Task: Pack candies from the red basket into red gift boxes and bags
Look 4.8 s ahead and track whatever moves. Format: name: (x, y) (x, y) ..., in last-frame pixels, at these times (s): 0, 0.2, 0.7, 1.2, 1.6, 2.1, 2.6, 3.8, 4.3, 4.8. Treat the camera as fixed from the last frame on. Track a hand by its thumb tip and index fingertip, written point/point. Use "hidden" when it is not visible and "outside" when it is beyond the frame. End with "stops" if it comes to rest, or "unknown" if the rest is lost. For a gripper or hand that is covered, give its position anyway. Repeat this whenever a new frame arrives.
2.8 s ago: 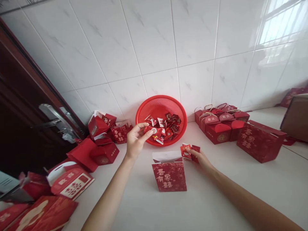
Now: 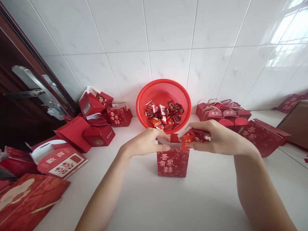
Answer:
bunch of red candy packets: (192, 137) (189, 139) (184, 140) (178, 136) (178, 144) (172, 132) (178, 142) hidden hidden hidden
left hand: (171, 149)/(177, 144) (170, 157)/(179, 143) (170, 160)/(175, 142) (170, 160)/(174, 143) (171, 161)/(176, 141) (171, 160)/(175, 141) (171, 158)/(175, 140) (169, 148)/(166, 135) (162, 146)/(158, 142) (161, 146)/(156, 140)
right hand: (187, 149)/(186, 143) (184, 148)/(181, 145) (179, 146)/(176, 145) (175, 142)/(173, 140) (171, 153)/(168, 146) (175, 137)/(179, 134) (185, 144)/(188, 143) (180, 140)/(176, 141) (173, 140)/(179, 146) (173, 142)/(177, 145)

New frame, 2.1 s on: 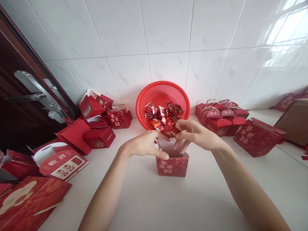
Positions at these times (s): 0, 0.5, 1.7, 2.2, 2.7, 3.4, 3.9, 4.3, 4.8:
red floral gift bag: (172, 163) (172, 162) (172, 157) (169, 161) (168, 161) (164, 156) (164, 156) (164, 156) (215, 139)
bunch of red candy packets: (171, 132) (177, 142) hidden hidden hidden hidden hidden hidden hidden
left hand: (170, 159)/(174, 141) (170, 157)/(175, 140) (169, 148)/(165, 136) (162, 146)/(158, 143) (161, 147)/(155, 141) (155, 142)/(156, 145) (155, 142)/(156, 143) (155, 142)/(154, 149) (164, 151)/(166, 146)
right hand: (174, 137)/(178, 134) (183, 144)/(187, 143) (179, 140)/(175, 141) (172, 140)/(178, 146) (172, 142)/(176, 145) (169, 142)/(170, 144) (167, 141)/(169, 145) (167, 141)/(168, 144) (225, 128)/(225, 134)

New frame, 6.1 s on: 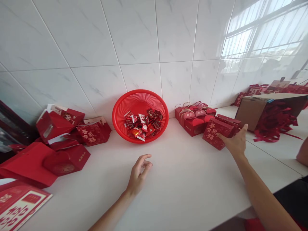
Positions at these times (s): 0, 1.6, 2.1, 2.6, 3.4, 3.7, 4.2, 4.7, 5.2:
red and white gift box with cord handle: (19, 205) (19, 205) outside (72, 189) (156, 161) (153, 162) (153, 152) (155, 159) (157, 158)
right hand: (214, 131)/(245, 123) (178, 163)/(174, 161) (179, 164)/(175, 164) (179, 164)/(175, 166) (162, 149)/(156, 149) (151, 147)/(153, 154) (159, 145)/(160, 136) (163, 148)/(160, 140) (161, 128)/(159, 128)

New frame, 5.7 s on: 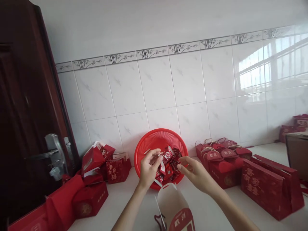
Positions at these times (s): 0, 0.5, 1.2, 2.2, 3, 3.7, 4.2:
stack of red candy packets: (159, 155) (180, 165) (182, 169) (183, 167) (179, 167) (180, 170) (178, 173)
left hand: (161, 156)/(160, 152) (180, 177)/(183, 178) (166, 169)/(168, 158) (168, 166)/(170, 168) (176, 172)/(173, 161) (171, 167)/(170, 178) (173, 169)/(170, 183)
right hand: (177, 165)/(176, 164) (176, 164)/(174, 170) (177, 163)/(175, 164) (180, 157)/(179, 162) (173, 171)/(174, 163) (174, 177)/(173, 166) (172, 180)/(171, 171)

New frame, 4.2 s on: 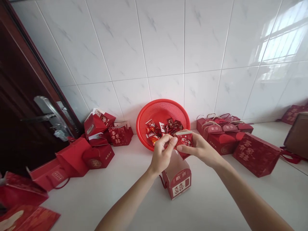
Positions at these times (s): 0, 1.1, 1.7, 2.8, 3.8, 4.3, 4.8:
stack of red candy packets: (183, 141) (197, 133) (194, 134) stops
right hand: (177, 147)/(175, 138) (187, 132)/(188, 133) (185, 134)/(183, 134) (185, 134)/(185, 133) stops

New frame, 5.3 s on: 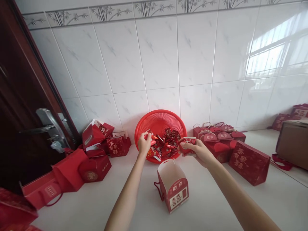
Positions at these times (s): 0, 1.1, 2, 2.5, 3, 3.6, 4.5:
stack of red candy packets: (187, 145) (175, 136) (178, 134) (180, 133) (179, 134) (177, 135) (177, 136)
red candy packet with round emblem: (151, 138) (157, 132) (160, 135) (163, 135) (164, 137) stops
left hand: (150, 133)/(150, 134) (161, 131)/(157, 126) (167, 134)/(164, 130) (158, 126)/(165, 134) (168, 136)/(167, 132) (166, 133)/(164, 135) (169, 133)/(167, 132)
right hand: (180, 143)/(180, 145) (167, 134)/(168, 134) (171, 131)/(173, 132) (173, 129)/(176, 132) unknown

